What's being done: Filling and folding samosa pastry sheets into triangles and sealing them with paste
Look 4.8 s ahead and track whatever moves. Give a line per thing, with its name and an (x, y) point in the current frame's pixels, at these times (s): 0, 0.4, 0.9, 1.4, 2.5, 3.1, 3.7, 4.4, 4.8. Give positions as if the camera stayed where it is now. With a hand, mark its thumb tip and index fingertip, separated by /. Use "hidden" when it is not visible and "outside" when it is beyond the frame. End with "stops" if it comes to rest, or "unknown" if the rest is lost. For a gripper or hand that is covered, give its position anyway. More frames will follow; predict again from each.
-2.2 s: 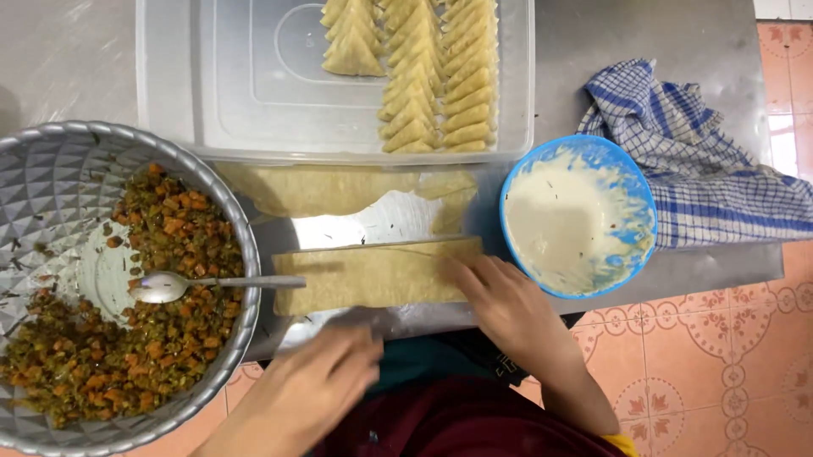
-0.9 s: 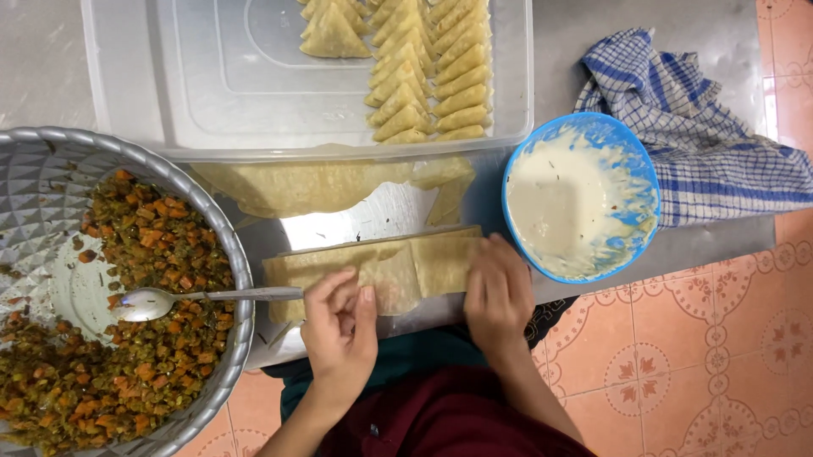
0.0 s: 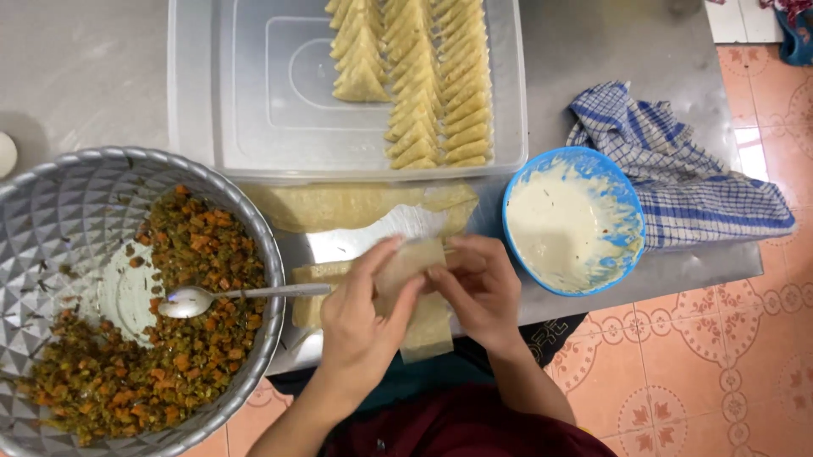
metal spoon: (235, 294) (235, 294) (235, 294) (235, 294) (224, 292) (168, 280) (181, 333) (206, 287) (234, 290)
samosa pastry sheet: (413, 279) (446, 270) (474, 299) (459, 315) (223, 394) (61, 418) (10, 427) (112, 366) (134, 368)
left hand: (420, 281)/(391, 240) (429, 289)/(426, 242) (449, 290)/(446, 271) (439, 325)/(431, 298) (280, 435)/(282, 377) (104, 408)/(108, 366) (96, 385)/(50, 386) (177, 373)/(130, 339) (187, 370)/(154, 348)
right hand: (435, 273)/(452, 244) (467, 251)/(490, 215) (469, 312)/(538, 251) (455, 322)/(474, 233) (245, 307)/(205, 274) (169, 246)/(156, 269) (174, 308)/(155, 324) (194, 298)/(188, 296) (226, 305)/(223, 323)

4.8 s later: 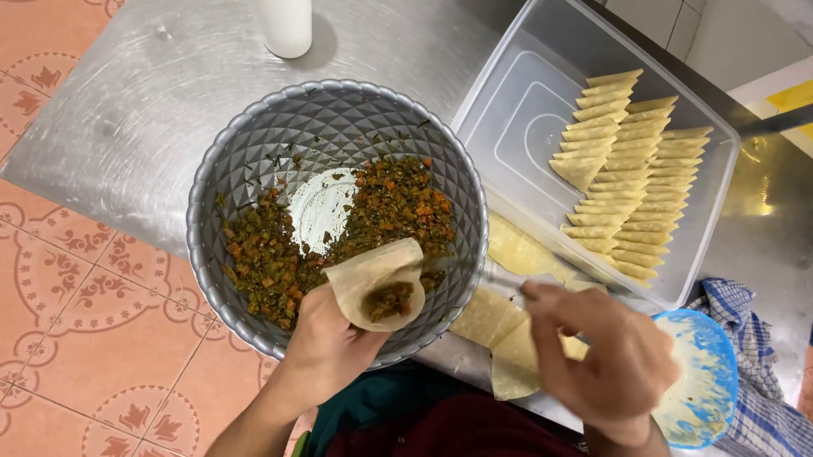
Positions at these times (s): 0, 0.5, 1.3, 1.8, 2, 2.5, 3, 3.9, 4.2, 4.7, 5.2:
metal spoon: (476, 273) (432, 264) stops
samosa pastry sheet: (379, 284) (390, 307) (567, 344) (593, 340) (609, 342) (571, 315) (576, 323) (598, 374) (582, 359) (559, 369) (581, 350)
left hand: (403, 310)/(398, 277) (429, 334)/(425, 300) (580, 382)/(585, 369) (616, 389)/(597, 337) (618, 357)/(611, 321) (567, 347)/(585, 341) (573, 346)/(573, 337) outside/(595, 374) (562, 357)/(559, 332) (560, 395)/(574, 360) (586, 374)/(583, 345)
right hand: (532, 293)/(539, 308) (440, 347)/(437, 290) (566, 384)/(547, 361) (602, 365)/(600, 355) (609, 361)/(608, 345) (622, 353)/(612, 308) (590, 366)/(626, 337) (608, 379)/(632, 346) (593, 377)/(638, 349) (642, 381)/(662, 357) outside/(740, 398)

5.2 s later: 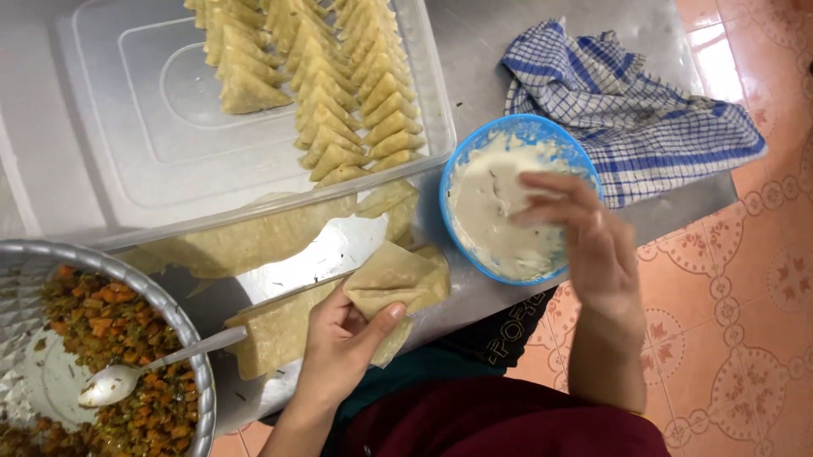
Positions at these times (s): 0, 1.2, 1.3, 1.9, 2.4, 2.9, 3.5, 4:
samosa pastry sheet: (387, 286) (363, 286) (368, 299) (368, 335) (352, 330) (381, 317) (372, 323) (368, 332)
left hand: (401, 310)/(393, 274) (391, 326)/(381, 284) (388, 336)/(384, 299) (384, 374)/(384, 358) (357, 373)/(352, 315) (380, 350)/(383, 333) (367, 342)/(342, 293) (369, 337)/(379, 332)
right hand: (596, 218)/(523, 226) (398, 394)/(357, 318) (374, 362)/(350, 278) (397, 389)/(351, 305) (438, 379)/(391, 295) (411, 317)/(422, 275) (404, 324)/(417, 280) (413, 314)/(400, 270)

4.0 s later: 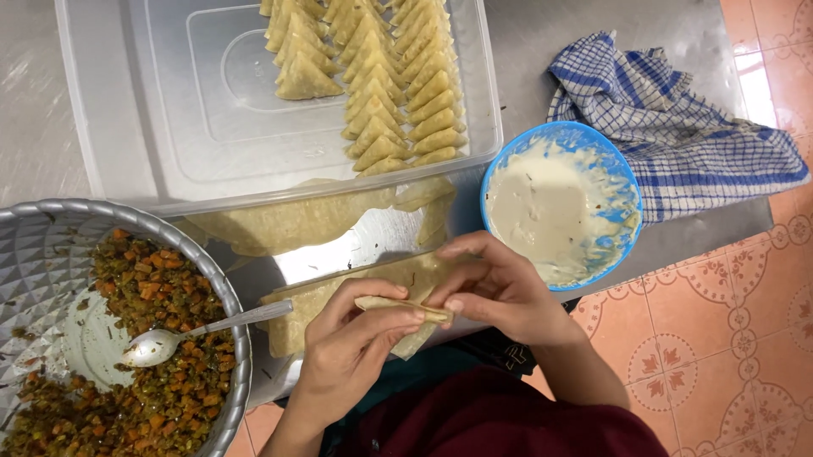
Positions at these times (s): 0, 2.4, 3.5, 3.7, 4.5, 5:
samosa pastry sheet: (406, 315) (323, 83) (317, 104) (321, 99) (303, 106) (303, 106)
samosa pastry sheet: (356, 284) (445, 303) (409, 313) (409, 313) (424, 382) (425, 315)
samosa pastry sheet: hidden hidden hidden hidden (325, 291) (363, 267)
left hand: (406, 320)/(419, 315) (317, 79)/(314, 61) (299, 95)/(303, 90) (305, 96)/(308, 73) (358, 307)/(385, 273) (429, 320)/(402, 274)
right hand: (451, 302)/(441, 258) (457, 281)/(461, 249) (416, 297)/(413, 279) (416, 297)/(413, 277) (463, 397)/(479, 380) (497, 365)/(497, 291)

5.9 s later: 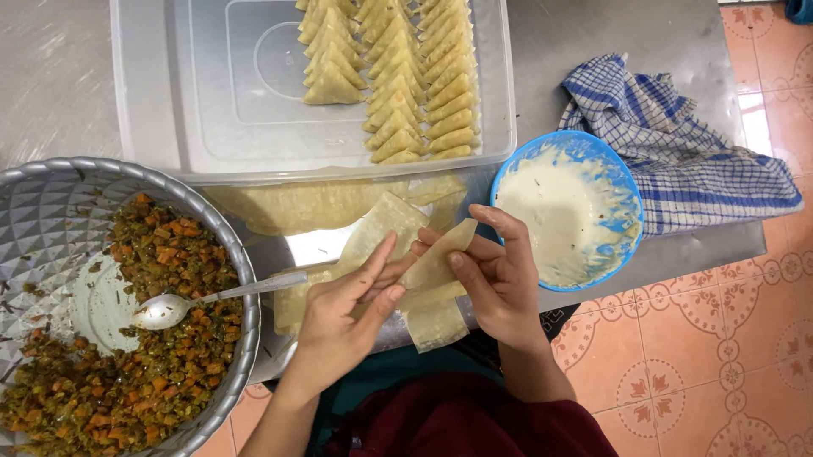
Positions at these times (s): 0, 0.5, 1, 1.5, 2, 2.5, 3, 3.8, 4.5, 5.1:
metal spoon: (213, 297) (213, 297) (213, 297) (213, 297) (181, 294) (146, 335) (215, 310) (149, 376) (226, 250) (167, 304)
samosa pastry sheet: (438, 269) (434, 310) (415, 328) (373, 416) (42, 440) outside (9, 409) (112, 378) (15, 423) (16, 424)
left hand: (402, 295)/(398, 249) (408, 322)/(401, 318) (383, 376)/(413, 335) (374, 427)/(366, 411) outside/(57, 380) (48, 398)/(21, 387) (76, 389)/(43, 383) (174, 408)/(142, 370) (81, 406)/(58, 387) (87, 399)/(65, 385)
right hand: (454, 259)/(471, 215) (456, 299)/(449, 290) (440, 340)/(463, 313) (391, 416)/(360, 399) (196, 274)/(147, 285) (154, 303)/(120, 325) (205, 297)/(181, 291) (163, 417)/(145, 414) (248, 264)/(255, 257) (175, 282)/(150, 310)

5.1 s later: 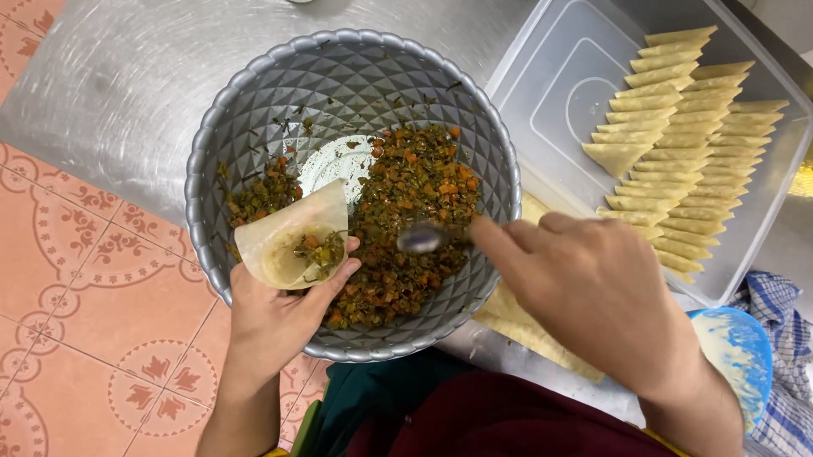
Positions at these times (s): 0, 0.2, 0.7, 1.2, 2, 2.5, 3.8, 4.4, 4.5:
metal spoon: (451, 235) (430, 250) (465, 237) (430, 245) (433, 286) (454, 229) (436, 248) (420, 273) (442, 288)
samosa pastry sheet: (295, 241) (295, 243) (323, 241) (319, 243) (340, 252) (282, 237) (297, 242) (356, 265) (338, 260)
left hand: (355, 263)/(345, 239) (354, 263)/(345, 241) (363, 270)/(351, 241) (360, 267)/(347, 238) (387, 297)/(368, 245) (337, 256)/(320, 233) (337, 260)/(317, 228) (390, 304)/(371, 256) (387, 305)/(371, 252)
right hand: (521, 238)/(496, 246) (492, 253)/(473, 256) (514, 229)/(516, 227) (488, 230)/(478, 232) (472, 329)/(474, 323) (555, 238)/(500, 225) (482, 236)/(469, 228) (500, 316)/(498, 307) (475, 341)/(483, 334)

